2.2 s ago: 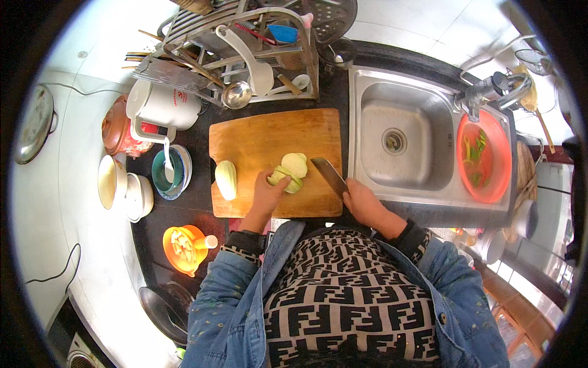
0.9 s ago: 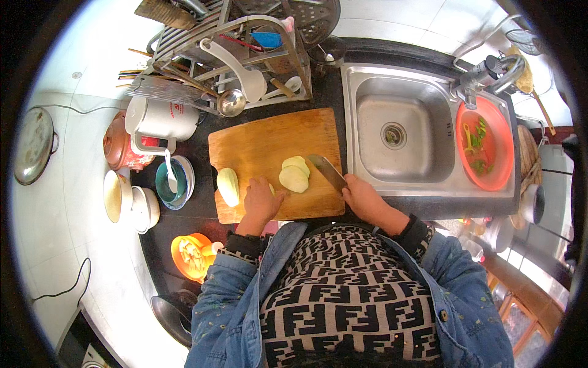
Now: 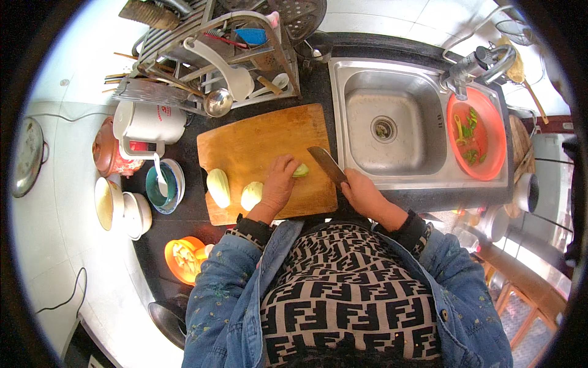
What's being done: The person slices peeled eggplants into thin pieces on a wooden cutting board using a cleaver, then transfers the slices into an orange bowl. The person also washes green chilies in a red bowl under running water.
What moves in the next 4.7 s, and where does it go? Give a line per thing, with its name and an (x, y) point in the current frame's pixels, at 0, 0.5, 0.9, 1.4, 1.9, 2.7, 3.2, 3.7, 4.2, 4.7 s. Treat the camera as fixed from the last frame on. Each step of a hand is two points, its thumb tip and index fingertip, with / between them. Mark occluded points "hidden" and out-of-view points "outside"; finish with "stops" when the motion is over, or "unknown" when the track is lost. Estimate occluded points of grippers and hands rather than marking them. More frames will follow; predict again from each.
steel cleaver with wooden handle: (328, 166) (307, 162) (306, 169) (310, 166) (304, 163) (300, 165) stops
stack of peeled eggplant slices: (298, 170) (288, 179) (291, 175) (290, 174) (289, 175) (289, 175) (284, 177) stops
left hand: (294, 179)/(297, 164) (292, 193)/(278, 179) (301, 182)/(281, 164) (305, 184)/(284, 162) (301, 179)/(284, 165) (302, 175)/(284, 168) (293, 186)/(290, 176) (298, 189)/(297, 176) stops
right hand: (344, 184)/(346, 179) (329, 174)/(328, 168) (325, 194)/(325, 181) (327, 185)/(328, 178) (327, 178)/(325, 171) (321, 180)/(320, 173) (327, 185)/(321, 175) (316, 179)/(315, 170) (321, 184)/(323, 176) (318, 181)/(319, 175)

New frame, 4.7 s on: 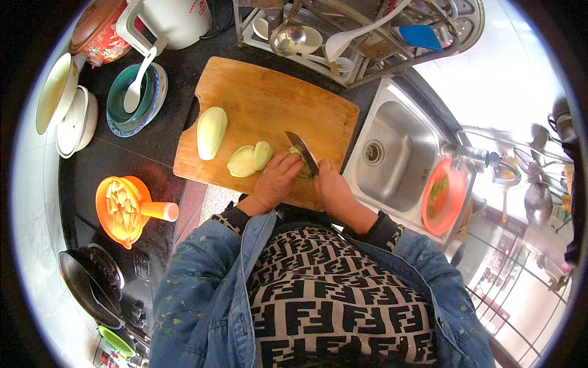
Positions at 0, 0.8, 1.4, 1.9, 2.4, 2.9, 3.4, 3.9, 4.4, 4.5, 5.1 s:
steel cleaver with wooden handle: (303, 154) (304, 161) (297, 158) (348, 166) (333, 171) (330, 156) (319, 164) (314, 156) (309, 154) (318, 156) (329, 172)
stack of peeled eggplant slices: (299, 162) (311, 156) (317, 160) (344, 173) (334, 174) (336, 173) (327, 169) (325, 166) (327, 165) (327, 168) (383, 174)
left hand: (294, 175)/(301, 164) (294, 175)/(299, 164) (291, 172)/(295, 164) (290, 171)/(323, 147) (290, 177)/(311, 147) (306, 180)/(311, 144) (297, 176)/(302, 143) (296, 175)/(298, 149) (293, 167)/(294, 146) (295, 177)/(299, 147) (316, 166)/(319, 151)
right hand: (319, 176)/(322, 171) (323, 183)/(325, 177) (312, 179)/(314, 175) (352, 193)/(354, 186) (338, 195)/(339, 192) (334, 182)/(337, 178) (326, 195)/(329, 186) (319, 186)/(323, 182) (314, 182)/(317, 178) (325, 185)/(329, 180) (342, 189)/(346, 183)

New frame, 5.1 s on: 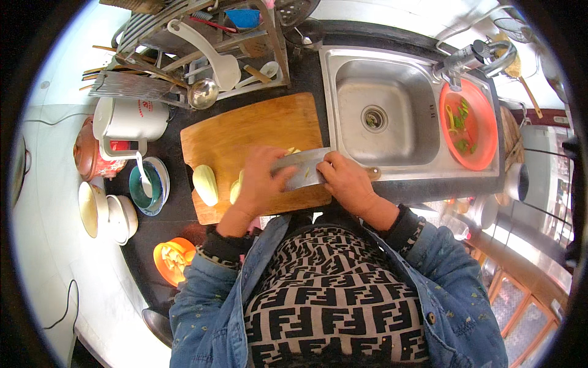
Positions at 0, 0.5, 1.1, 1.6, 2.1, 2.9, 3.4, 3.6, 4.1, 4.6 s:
steel cleaver with wooden handle: (304, 168) (328, 157) (326, 159) (309, 164) (264, 162) (185, 225) (286, 161) (312, 162) (319, 147) (317, 148)
stack of peeled eggplant slices: (293, 152) (293, 152) (293, 152) (295, 159) (235, 198) (172, 255) (174, 261) stops
stack of peeled eggplant slices: (236, 189) (236, 189) (236, 189) (236, 189) (236, 189) (236, 189) (238, 194) (255, 175) (243, 190) (255, 186)
left hand: (288, 169)/(283, 156) (269, 153)/(269, 150) (272, 157)/(273, 150) (308, 165)/(286, 151) (278, 173)/(254, 161) (191, 248)/(175, 244) (234, 198)/(226, 189) (263, 176)/(248, 164) (247, 194)/(237, 180) (259, 197)/(251, 173)
right hand: (326, 176)/(325, 169) (349, 175)/(348, 166) (342, 171)/(339, 169) (323, 175)/(320, 175) (285, 188)/(281, 185) (200, 232)/(203, 230) (302, 181)/(300, 176) (326, 182)/(323, 177) (333, 164)/(329, 163) (331, 163)/(328, 164)

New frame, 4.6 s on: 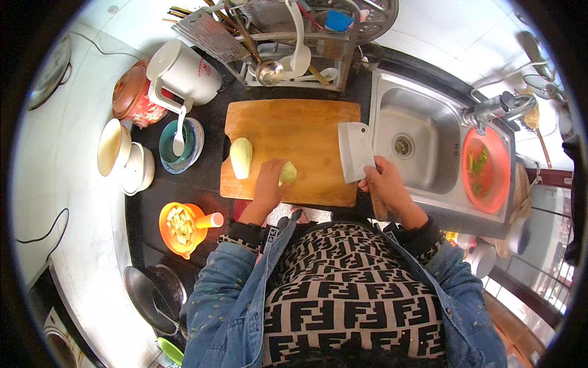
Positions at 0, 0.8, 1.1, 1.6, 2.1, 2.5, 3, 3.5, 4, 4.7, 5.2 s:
steel cleaver with wooden handle: (356, 152) (324, 160) (328, 158) (324, 161) (320, 159) (325, 163) (319, 163) (320, 169) (313, 170) (376, 167) (381, 177)
stack of peeled eggplant slices: (288, 173) (318, 170) (318, 169) (319, 169) (319, 170) (318, 169) (321, 168) (324, 164) (323, 165) (320, 171) (322, 172)
left hand: (287, 185)/(287, 160) (318, 170)/(310, 177) (320, 167)/(315, 177) (325, 167)/(316, 178) (325, 167)/(316, 179) (325, 171)/(318, 180) (326, 172)/(319, 180) (323, 178)/(318, 181) (322, 178)/(318, 181) (328, 150)/(322, 147) (338, 167)/(336, 160)
right hand: (365, 168)/(362, 168) (345, 176)/(345, 170) (349, 171)/(348, 165) (350, 175)/(346, 166) (339, 170)/(340, 165) (347, 177)/(348, 169) (339, 177)/(340, 168) (346, 182)/(343, 174) (334, 181)/(336, 177) (383, 189)/(388, 184) (384, 200)/(388, 195)

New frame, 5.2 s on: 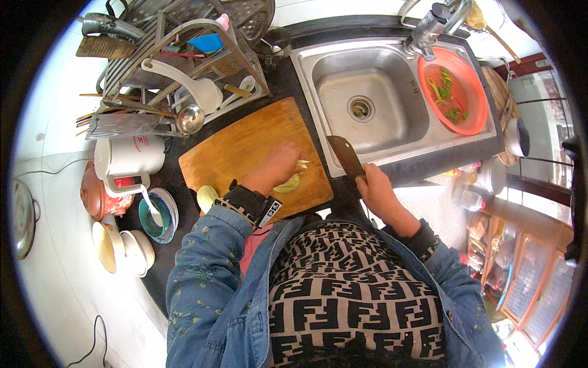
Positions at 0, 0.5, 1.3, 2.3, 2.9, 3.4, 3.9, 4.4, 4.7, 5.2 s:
steel cleaver with wooden handle: (346, 157) (346, 162) (316, 162) (294, 167) (290, 169) (285, 163) (332, 151) (317, 157) (296, 199) (289, 190)
left hand: (301, 167)/(297, 161) (295, 160)/(293, 155) (289, 190)/(285, 163) (301, 183)/(281, 161) (298, 183)/(285, 170) (296, 181)/(281, 166) (291, 189)/(269, 172) (290, 207)/(283, 200) (287, 211)/(279, 210) (283, 206)/(275, 203)
right hand: (359, 179)/(362, 171) (358, 184)/(362, 177) (333, 180)/(334, 175) (318, 187)/(318, 178) (312, 185)/(313, 178) (303, 174)/(306, 167) (341, 163)/(340, 161) (334, 174)/(339, 170) (322, 208)/(321, 201) (308, 199)/(311, 194)

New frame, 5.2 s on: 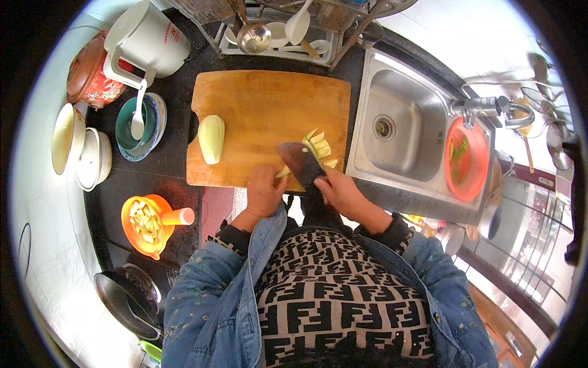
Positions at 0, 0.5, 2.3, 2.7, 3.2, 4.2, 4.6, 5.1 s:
steel cleaver with wooden handle: (301, 165) (355, 159) (171, 168) (189, 160) (201, 160) (252, 132) (304, 145) (313, 150)
stack of peeled eggplant slices: (317, 146) (315, 146) (146, 218) (151, 213) (146, 215) (150, 216) (146, 224) (146, 224)
peeled eggplant half: (211, 139) (211, 139) (211, 139) (211, 139) (211, 139) (211, 139) (210, 137) (271, 154)
left hand: (284, 177)/(279, 171) (309, 158)/(299, 135) (169, 216)/(146, 201) (170, 215)/(151, 195) (172, 209)/(154, 191) (155, 217)/(144, 209) (217, 145)/(193, 127) (271, 145)/(263, 140)
right hand: (317, 183)/(320, 179) (358, 174)/(356, 172) (183, 182)/(184, 180) (203, 176)/(205, 174) (213, 175)/(216, 176) (265, 151)/(264, 150) (309, 168)/(307, 160) (327, 174)/(320, 160)

